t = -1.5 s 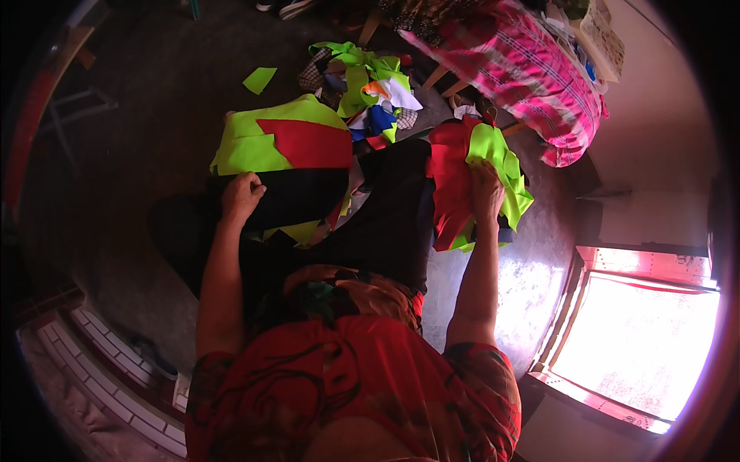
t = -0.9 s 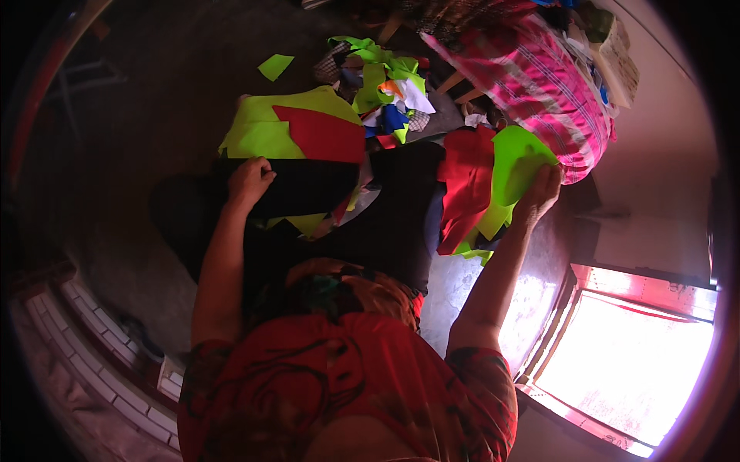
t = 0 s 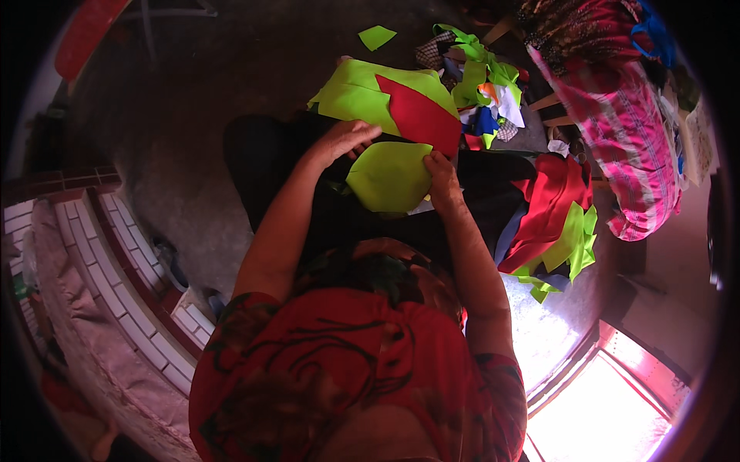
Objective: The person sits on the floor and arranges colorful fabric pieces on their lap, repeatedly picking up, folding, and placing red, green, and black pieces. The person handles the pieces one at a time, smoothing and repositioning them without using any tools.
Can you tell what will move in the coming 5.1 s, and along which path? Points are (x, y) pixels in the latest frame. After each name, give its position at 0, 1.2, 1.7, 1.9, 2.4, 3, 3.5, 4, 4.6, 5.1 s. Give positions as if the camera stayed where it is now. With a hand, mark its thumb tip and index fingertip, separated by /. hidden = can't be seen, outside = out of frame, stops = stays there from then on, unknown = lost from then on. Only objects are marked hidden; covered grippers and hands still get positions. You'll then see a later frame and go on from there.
rounded neon green fabric piece: (388, 177) (368, 176) (366, 176) (369, 176) (362, 173) (371, 182) stops
long red fabric strip: (541, 217) (541, 217) (541, 217) (541, 217) (541, 217) (541, 217) (535, 212) (543, 211) (465, 181) (396, 162)
left hand: (379, 127)/(374, 137) (348, 160)/(344, 148) (333, 164)/(333, 147) (334, 162)/(330, 145) (335, 154)/(326, 139) (364, 156)/(362, 151) (365, 155)/(364, 150) (370, 156)/(367, 152) (382, 133)/(389, 147) (381, 142)/(391, 140)
right hand: (425, 158)/(417, 158) (404, 179)/(409, 174) (405, 178)/(412, 175) (414, 165)/(419, 157) (388, 177)/(392, 172) (539, 165)/(545, 159) (560, 190)/(573, 197) (571, 198)/(574, 200) (463, 170)/(469, 148) (398, 168)/(394, 153)

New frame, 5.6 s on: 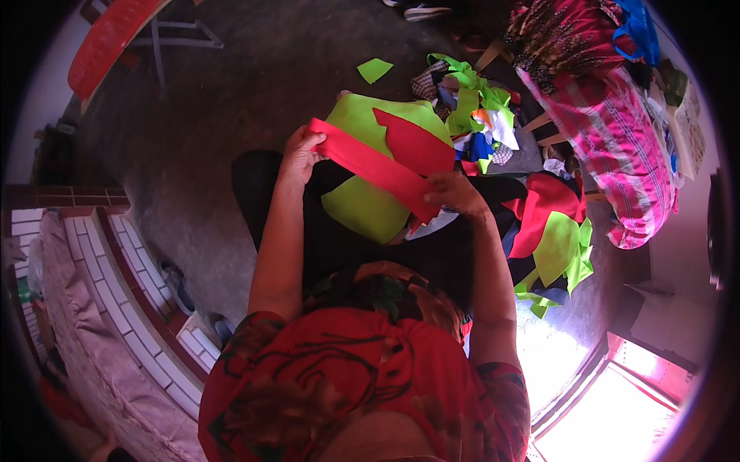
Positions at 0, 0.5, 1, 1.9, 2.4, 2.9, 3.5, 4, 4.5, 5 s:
long red fabric strip: (376, 169) (375, 167) (379, 170) (391, 175) (376, 174) stops
small red fabric piece: (526, 236) (526, 236) (526, 236) (526, 236) (534, 216) (536, 214) (428, 199) (399, 199) (377, 145) (367, 139)
left hand: (322, 133)/(320, 128) (318, 140)/(310, 136) (338, 155)/(336, 143) (340, 161)/(334, 150) (341, 159)/(336, 151) (343, 161)/(337, 151) (376, 173)/(375, 156) (397, 203)/(403, 181) (386, 146)/(385, 135) (349, 132)/(349, 121)
right hand: (425, 200)/(424, 185) (435, 191)/(436, 176) (413, 188)/(417, 180) (508, 197)/(523, 184) (522, 206)/(535, 205) (535, 211)/(535, 210) (439, 183)/(434, 184) (411, 191)/(401, 193) (415, 190)/(412, 182) (412, 195)/(408, 191)

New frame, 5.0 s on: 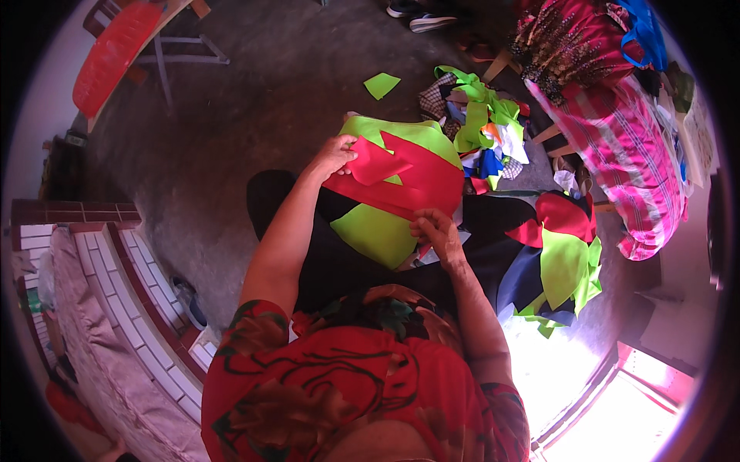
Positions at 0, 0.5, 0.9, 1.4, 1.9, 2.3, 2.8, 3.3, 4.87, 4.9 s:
small red fabric piece: (375, 162) (368, 156) stops
pointed neon green fabric piece: (563, 267) (563, 267) (563, 267) (563, 267) (563, 267) (563, 267) (563, 267) (563, 267) (577, 256) (579, 259)
left hand: (356, 155)/(356, 143) (342, 149)/(344, 134) (381, 178)/(383, 165) (379, 164)/(375, 161) (377, 178)/(379, 172) (383, 196)/(389, 162) (381, 191)/(386, 160) (388, 194)/(394, 171) (397, 189)/(398, 167) (398, 189)/(399, 167)

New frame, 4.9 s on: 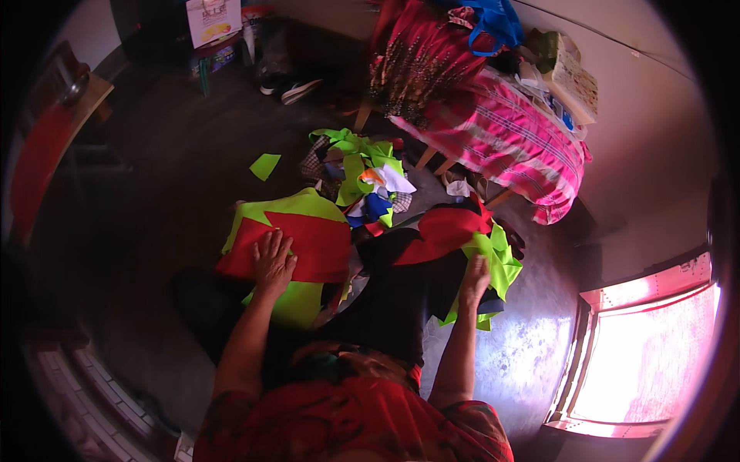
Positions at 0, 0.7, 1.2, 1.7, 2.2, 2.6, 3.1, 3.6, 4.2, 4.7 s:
pointed neon green fabric piece: (481, 251) (327, 267) (317, 258) (303, 257) (269, 225) stops
left hand: (294, 258)/(289, 238) (291, 260)/(309, 260) (298, 267)/(304, 254) (286, 259)/(281, 240) (250, 219)/(251, 199) (272, 236)/(265, 214) (278, 245)/(268, 220) (247, 235)/(232, 225) (250, 242)/(242, 240) (251, 239)/(245, 237)
right hand: (476, 253)/(473, 250) (349, 246)/(326, 248) (339, 252)/(332, 244) (338, 259)/(338, 248) (330, 263)/(327, 257) (329, 265)/(324, 261) (321, 268)/(315, 265) stops

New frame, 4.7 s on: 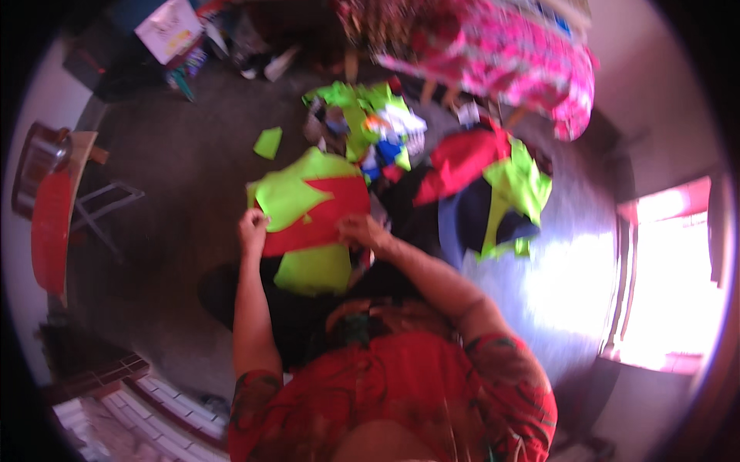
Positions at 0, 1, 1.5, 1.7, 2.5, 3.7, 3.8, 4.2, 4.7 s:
angular neon green fabric piece: (518, 186) (518, 186) (518, 186) (507, 178) (472, 143) (321, 229) (320, 226) (327, 173) (319, 183)
left hand: (268, 218)/(261, 218) (278, 227)/(273, 214) (281, 230)/(275, 214) (282, 230)/(276, 215) (287, 229)/(280, 215) (312, 230)/(311, 221) (309, 224)/(308, 216) (313, 158)/(318, 152) (302, 189)/(292, 177)
right hand: (339, 227)/(336, 230) (332, 238)/(330, 234) (493, 190)/(511, 161) (491, 192)/(507, 173) (499, 145)/(480, 135) (330, 252)/(329, 248) (335, 260)/(335, 260) (332, 272)/(327, 271) (329, 270)/(324, 269)

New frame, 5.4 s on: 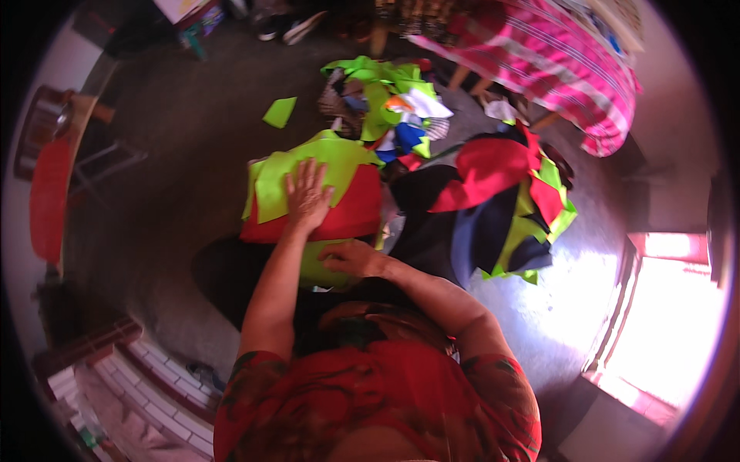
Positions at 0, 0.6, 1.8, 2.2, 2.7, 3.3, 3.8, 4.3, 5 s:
wide tapered red fabric piece: (487, 171) (487, 171) (489, 164) (391, 184) (346, 249) (323, 240) (313, 223) (323, 216) (340, 219)
left hand: (330, 189)/(322, 165) (318, 211)/(312, 187) (322, 215)/(311, 189) (312, 228)/(299, 199) (341, 252)/(328, 225) (298, 241)/(301, 223) (274, 226)/(278, 216) (293, 225)/(285, 215) (295, 229)/(297, 220)
right hand: (327, 266)/(322, 258) (329, 264)/(324, 252) (507, 179)/(501, 162) (406, 175)/(392, 165) (339, 231)/(346, 228) (352, 244)/(356, 237) (364, 198)/(363, 191) (371, 190)/(368, 183) (395, 190)/(395, 183)

